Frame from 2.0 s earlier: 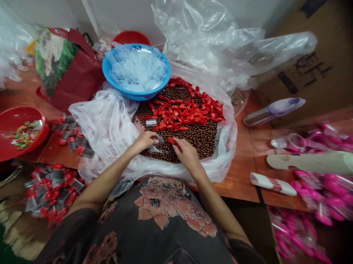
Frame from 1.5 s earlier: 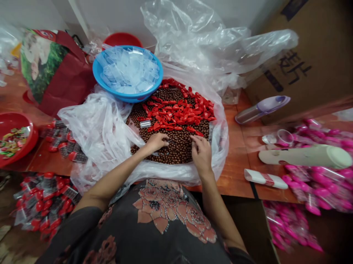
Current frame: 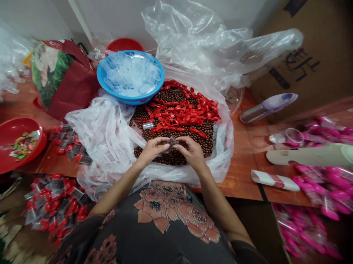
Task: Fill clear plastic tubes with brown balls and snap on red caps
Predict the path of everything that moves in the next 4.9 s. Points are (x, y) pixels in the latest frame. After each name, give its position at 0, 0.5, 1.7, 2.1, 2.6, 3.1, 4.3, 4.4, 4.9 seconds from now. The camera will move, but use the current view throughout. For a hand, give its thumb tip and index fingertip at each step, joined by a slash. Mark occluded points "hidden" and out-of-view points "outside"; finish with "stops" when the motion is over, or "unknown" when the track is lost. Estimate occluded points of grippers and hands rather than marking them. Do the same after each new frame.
clear plastic tube: (172, 142) (175, 143) (165, 145) (169, 146) (168, 148) (172, 148) (167, 155) (167, 156) (157, 153)
red cap: hidden (175, 129) (173, 134) (171, 140) (172, 143) (175, 144) (169, 147) (169, 148) (154, 148)
left hand: (171, 145)/(172, 139) (172, 148)/(172, 142) (165, 143)/(166, 138) (169, 146)/(170, 135) (169, 147)/(171, 137) (172, 147)/(175, 140) (166, 138)/(172, 136) (167, 138)/(173, 137) (148, 140)/(154, 135)
right hand: (175, 145)/(175, 141) (182, 141)/(180, 138) (177, 137)/(174, 132) (179, 147)/(174, 141) (181, 150)/(176, 145) (183, 152)/(178, 147) (163, 162)/(167, 141) (162, 161)/(166, 142) (155, 166)/(158, 142)

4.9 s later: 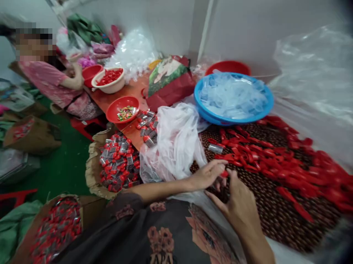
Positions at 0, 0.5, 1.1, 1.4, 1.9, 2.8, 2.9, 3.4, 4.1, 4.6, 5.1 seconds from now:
clear plastic tube: (216, 148) (216, 148) (220, 153) (230, 175) (258, 185) (263, 190) (265, 193) (261, 192) (257, 195) (239, 195) (241, 196)
red cap: (294, 203) (294, 203) (294, 203) (287, 193) (320, 218) (301, 200) (293, 195) (287, 195) (267, 191) (253, 191) (249, 188)
left hand: (224, 163)/(226, 161) (166, 105)/(165, 103) (222, 157)/(226, 153) (232, 179)/(234, 175) (261, 192)/(265, 188) (267, 197)/(263, 189) (268, 199)/(264, 191) (264, 198)/(261, 191) (272, 198)/(262, 191) (263, 184)/(263, 181) (257, 179)/(261, 191)
right hand: (211, 191)/(229, 171) (222, 190)/(220, 178) (299, 211)/(290, 201) (296, 203)/(295, 192) (323, 229)/(339, 218) (303, 208)/(313, 195) (296, 204)/(309, 189) (291, 204)/(296, 187) (246, 198)/(269, 184) (269, 202)/(280, 193) (232, 196)/(259, 181)

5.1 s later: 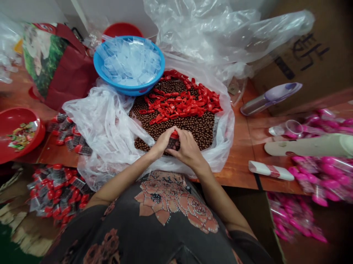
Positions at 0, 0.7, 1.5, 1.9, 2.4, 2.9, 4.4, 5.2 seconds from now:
clear plastic tube: (173, 144) (114, 126) hidden hidden hidden hidden hidden hidden
red cap: (174, 135) (114, 117) hidden hidden hidden hidden hidden hidden
handful of clear plastic tubes: hidden hidden hidden hidden hidden (134, 67) (128, 58) (168, 94)
left hand: (174, 127)/(180, 132) (101, 116)/(115, 116) (58, 99)/(58, 98) (150, 120)/(153, 117) (142, 81)/(133, 58) (138, 71)/(140, 68) (136, 71)/(139, 55) (167, 109)/(171, 99)
right hand: (168, 148)/(174, 127) (164, 150)/(166, 131) (166, 147)/(163, 137) (173, 135)/(169, 130) (166, 140)/(158, 134) (167, 146)/(162, 141) (168, 144)/(161, 140) (166, 150)/(160, 146)

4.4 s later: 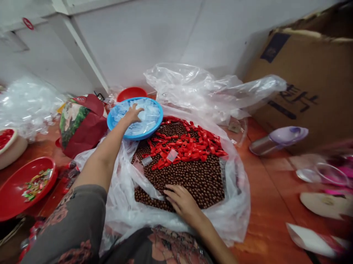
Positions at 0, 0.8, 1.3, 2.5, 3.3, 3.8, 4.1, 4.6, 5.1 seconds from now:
clear plastic tube: hidden hidden (146, 163) (149, 170) (169, 181) (176, 180) (175, 183) (175, 186) (174, 193)
red cap: hidden hidden hidden hidden (193, 190) (195, 188) (197, 186) (185, 181) (178, 188)
clear plastic tube: hidden hidden (160, 184) (183, 164) (192, 165) stops
handful of clear plastic tubes: (136, 110) (170, 138) (166, 140) stops
left hand: (141, 121)/(144, 110) (167, 157)/(170, 147) (156, 170)/(158, 163) (149, 174)/(152, 163) (169, 183)/(171, 180) (176, 185)/(173, 179) (175, 187)/(173, 179) (174, 193)/(176, 181) (176, 197)/(179, 185)
right hand: (171, 197)/(163, 191) (169, 208)/(162, 201) (161, 195)/(156, 191) (182, 174)/(177, 166) (201, 201)/(196, 193) (199, 197)/(198, 183) (197, 196)/(202, 178) (186, 189)/(183, 175) (185, 196)/(178, 186)

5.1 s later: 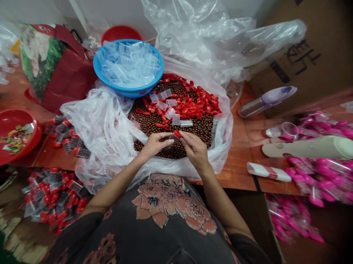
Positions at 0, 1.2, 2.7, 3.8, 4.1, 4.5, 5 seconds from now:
clear plastic tube: (173, 139) (171, 143) (157, 151) (104, 149) hidden hidden hidden
red cap: (178, 134) (174, 136) (157, 143) (101, 141) hidden hidden hidden
left hand: (175, 141)/(177, 134) (172, 135)/(176, 130) (156, 135)/(163, 131) (87, 136)/(101, 129) (42, 100)/(47, 95) (158, 116)/(161, 116) (168, 116)/(168, 106)
right hand: (183, 140)/(178, 132) (172, 143)/(172, 131) (154, 156)/(156, 139) (130, 162)/(124, 142) (149, 149)/(143, 140) (188, 130)/(185, 129) (191, 129)/(187, 128)

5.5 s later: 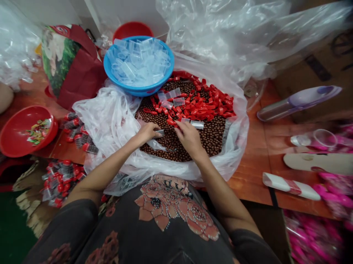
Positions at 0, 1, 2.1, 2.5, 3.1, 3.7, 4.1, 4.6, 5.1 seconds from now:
clear plastic tube: (159, 133) (183, 134) (183, 139) (182, 143) (177, 150) (174, 161) (169, 155) (172, 147) (176, 146)
red cap: (173, 123) (204, 142) (192, 135) (191, 139) (186, 148) (176, 153) (171, 146) (174, 140) (181, 138)
left hand: (161, 135)/(162, 132) (185, 139)/(183, 133) (186, 143)/(187, 137) (186, 139)/(189, 138) (186, 141)/(190, 142) (180, 133)/(186, 132) (171, 130)/(178, 129) (167, 125)/(175, 122) (177, 137)/(184, 142)
right hand: (176, 128)/(173, 122) (202, 143)/(204, 137) (192, 141)/(192, 132) (193, 144)/(193, 137) (185, 152)/(186, 139) (177, 149)/(174, 136) (169, 154)/(168, 136) (168, 153)/(173, 133) (186, 138)/(185, 133)

